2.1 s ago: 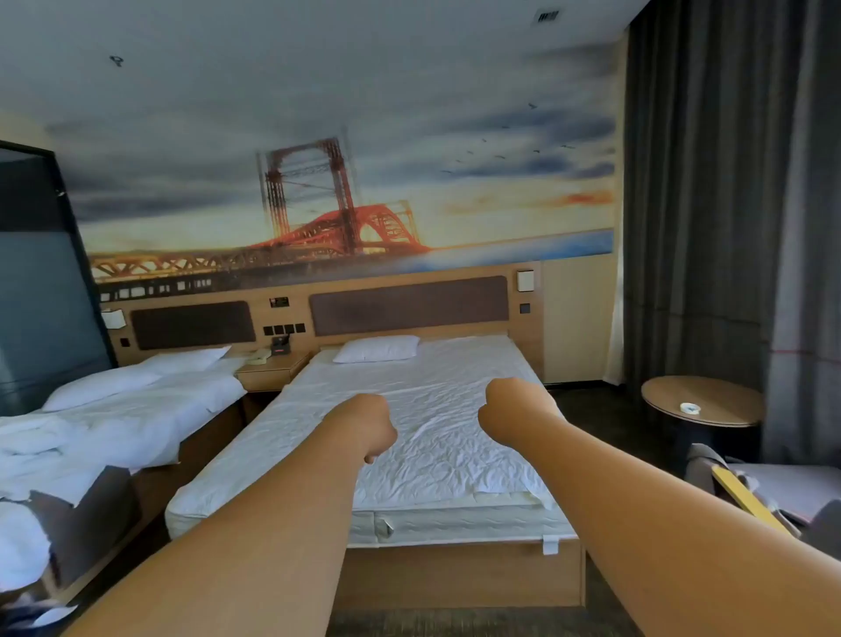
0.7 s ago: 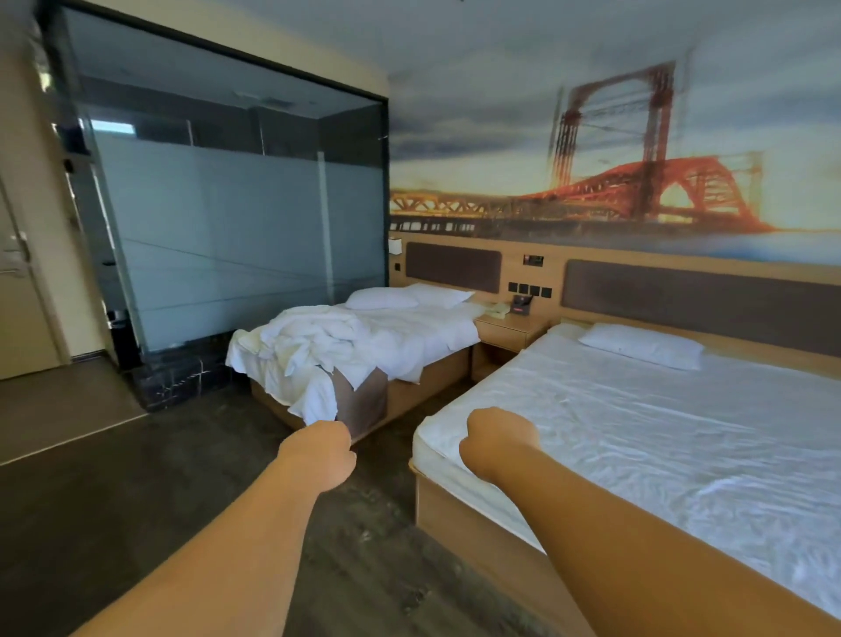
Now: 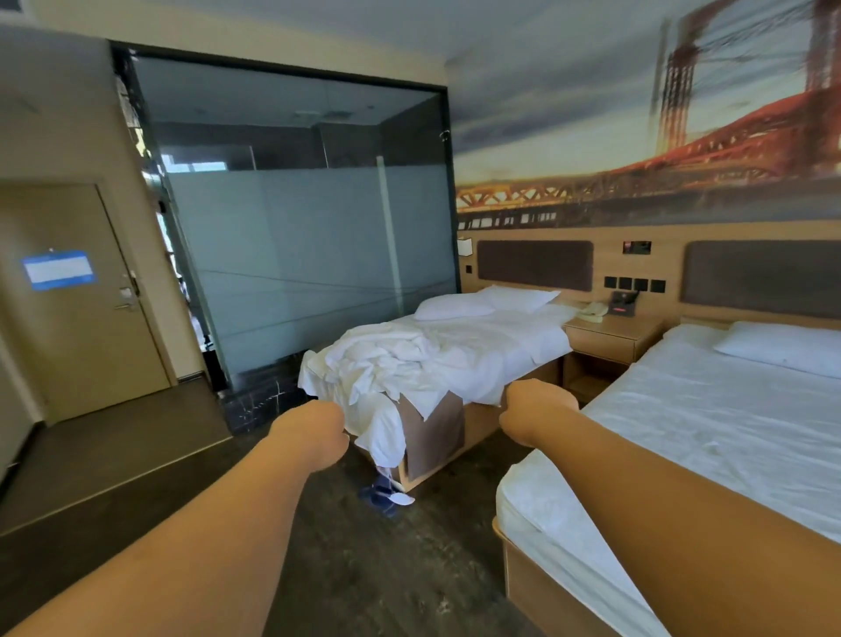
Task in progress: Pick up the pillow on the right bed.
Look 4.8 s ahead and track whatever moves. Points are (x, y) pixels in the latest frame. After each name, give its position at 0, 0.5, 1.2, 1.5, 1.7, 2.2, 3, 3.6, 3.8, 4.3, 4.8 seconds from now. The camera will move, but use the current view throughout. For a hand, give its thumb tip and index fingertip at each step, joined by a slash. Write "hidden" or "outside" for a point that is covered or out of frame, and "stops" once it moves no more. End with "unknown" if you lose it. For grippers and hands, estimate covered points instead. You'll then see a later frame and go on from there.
left hand: (341, 433)/(329, 449) (356, 387)/(350, 396) (367, 335)/(364, 339) (358, 321)/(356, 326) (366, 306)/(363, 310) (416, 303)/(412, 304) (493, 286)/(492, 288) (545, 284)/(540, 283) (561, 282)/(556, 281) (595, 278)/(592, 276) (642, 278)/(637, 275)
right hand: (509, 413)/(511, 418) (466, 376)/(468, 379) (433, 332)/(438, 334) (438, 317)/(444, 319) (435, 307)/(441, 308) (472, 301)/(477, 303) (546, 294)/(543, 292) (586, 285)/(585, 288) (594, 283)/(594, 287) (629, 283)/(627, 284) (676, 290)/(674, 291)

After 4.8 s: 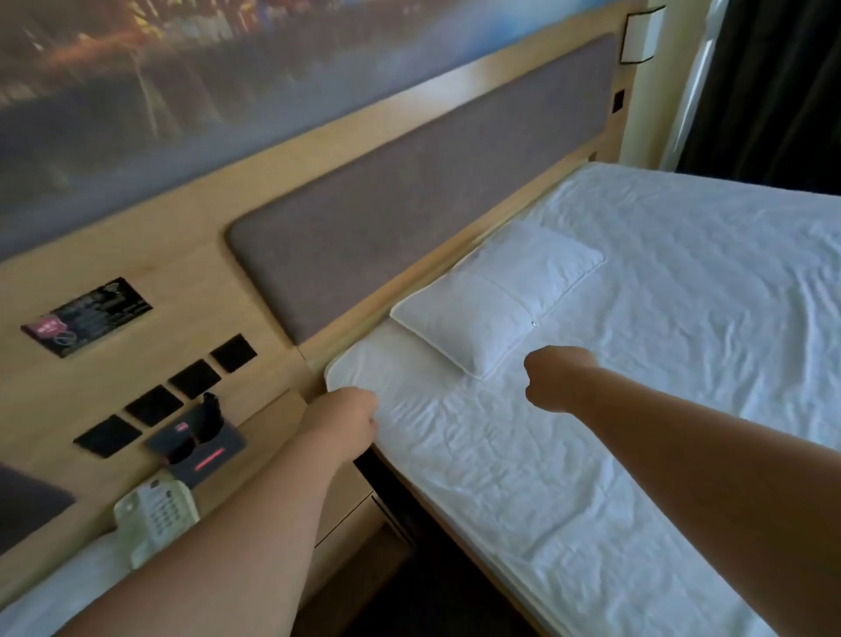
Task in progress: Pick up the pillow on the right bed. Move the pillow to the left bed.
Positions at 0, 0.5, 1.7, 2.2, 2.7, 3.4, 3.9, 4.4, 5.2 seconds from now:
white pillow with one quilted side: (497, 296) (497, 296) (487, 284) (515, 339) (535, 393) (526, 408) (531, 415) (644, 471) hidden
left hand: (368, 414)/(360, 424) (433, 344)/(434, 349) (477, 331)/(472, 342) (549, 410)/(549, 416) (532, 449)/(525, 454) (465, 377)/(460, 382) (481, 344)/(503, 367) (611, 350)/(630, 379) unknown
right hand: (551, 380)/(545, 386) (547, 343)/(545, 349) (525, 327)/(523, 332) (576, 368)/(578, 373) (627, 395)/(623, 397) (593, 375)/(601, 386) (602, 369)/(603, 400) (813, 456)/(799, 507) unknown

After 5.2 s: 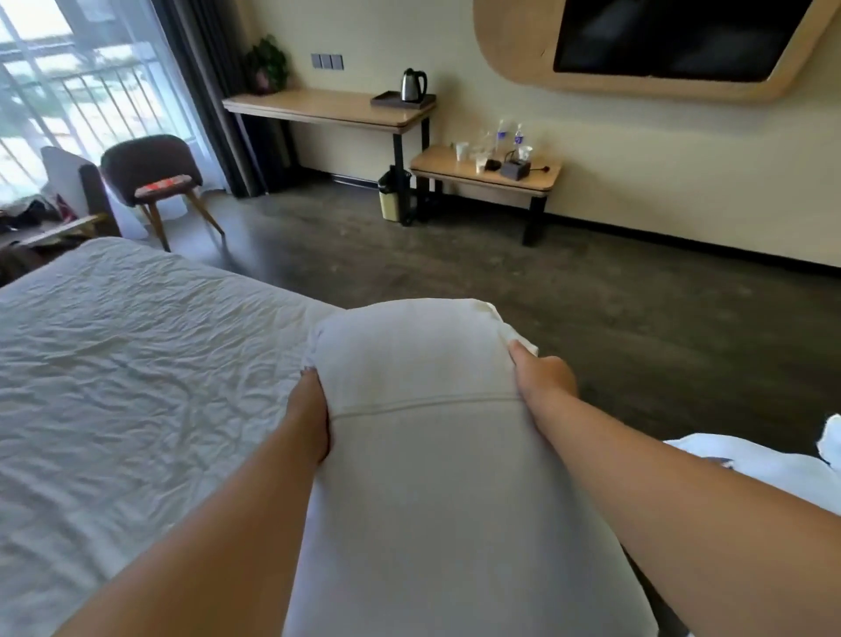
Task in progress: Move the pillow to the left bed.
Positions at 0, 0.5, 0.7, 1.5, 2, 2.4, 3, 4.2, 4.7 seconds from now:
white pillow with one quilted side: (440, 453) (536, 302) (562, 259) (499, 175) (404, 145) (337, 139) (233, 135) (20, 154) outside
left hand: (313, 363)/(328, 375) (457, 235)/(469, 250) (497, 200)/(512, 218) (443, 152)/(450, 162) (354, 136)/(356, 147) (282, 146)/(284, 162) (183, 141)/(185, 152) outside outside
right hand: (515, 340)/(526, 366) (610, 230)/(614, 256) (633, 208)/(631, 232) (521, 133)/(525, 148) (419, 108)/(425, 121) (343, 95)/(352, 102) (227, 98)/(235, 108) outside outside

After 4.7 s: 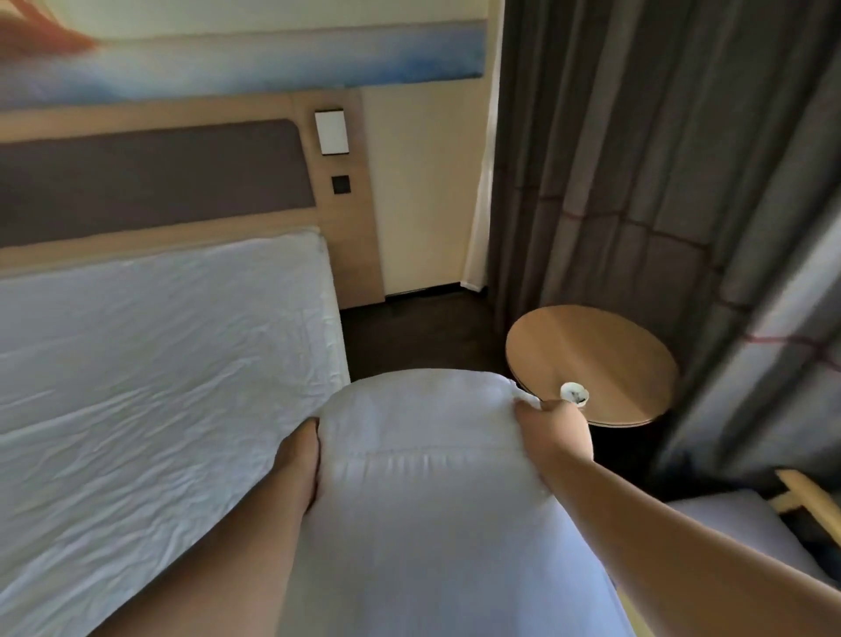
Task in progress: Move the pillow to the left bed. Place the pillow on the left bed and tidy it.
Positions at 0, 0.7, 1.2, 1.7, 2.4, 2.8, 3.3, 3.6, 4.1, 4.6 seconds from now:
white pillow with one quilted side: (431, 493) (368, 330) (319, 253) (289, 198) (253, 225) (254, 241) (258, 252) (257, 252) (259, 259) (245, 234)
left hand: (322, 410)/(330, 420) (285, 314)/(293, 328) (252, 235)/(261, 249) (226, 168)/(233, 181) (228, 222)/(226, 226) (257, 256)/(238, 253) (286, 262)/(265, 263) (294, 264)/(262, 262) (282, 275)/(259, 271) (252, 244)/(247, 245)
right hand: (525, 401)/(521, 427) (404, 260)/(407, 273) (349, 207)/(350, 215) (313, 164)/(315, 176) (264, 191)/(265, 192) (263, 227)/(242, 230) (287, 241)/(268, 246) (295, 246)/(263, 242) (280, 253)/(259, 255) (255, 225)/(255, 230)

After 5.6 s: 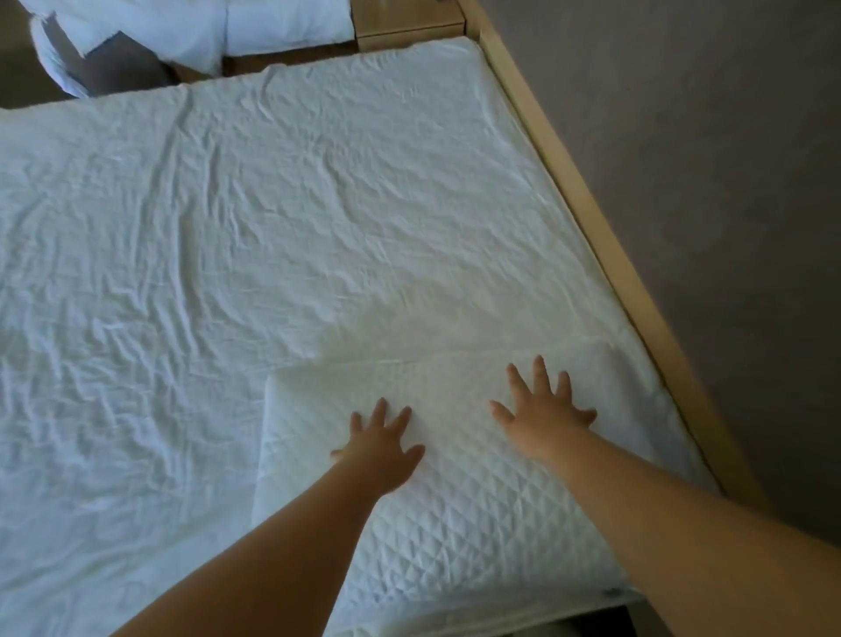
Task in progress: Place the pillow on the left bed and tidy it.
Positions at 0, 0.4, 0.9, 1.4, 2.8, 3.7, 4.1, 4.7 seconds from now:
white pillow with one quilted side: (463, 475) (462, 472) (469, 467) (482, 465) outside outside outside outside
left hand: (424, 442)/(408, 402) (373, 436)/(342, 408) (345, 422)/(303, 429) (314, 447)/(310, 461) outside/(807, 200) outside (814, 482)/(707, 343) (724, 380)/(695, 395)
right hand: (493, 401)/(513, 364) (534, 416)/(562, 388) (595, 387)/(621, 384) (609, 356)/(616, 393) outside outside outside outside

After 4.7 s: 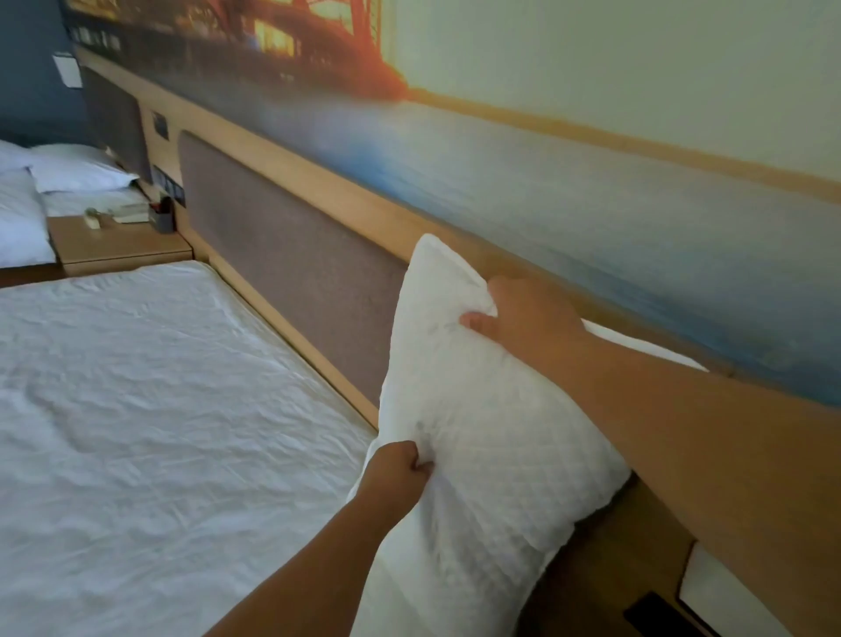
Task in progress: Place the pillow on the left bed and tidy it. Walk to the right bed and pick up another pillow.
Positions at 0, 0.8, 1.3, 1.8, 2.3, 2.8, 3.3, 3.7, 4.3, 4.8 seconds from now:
white pillow with one quilted side: (484, 440) (462, 415) (461, 438) (488, 440) (488, 440) hidden hidden hidden hidden hidden
left hand: (426, 460)/(413, 475) (413, 442)/(405, 450) (369, 488)/(355, 465) (236, 537)/(208, 505) unknown
right hand: (462, 312)/(493, 296) (454, 307)/(489, 302) (440, 327)/(452, 285) (347, 408)/(355, 357) outside unknown

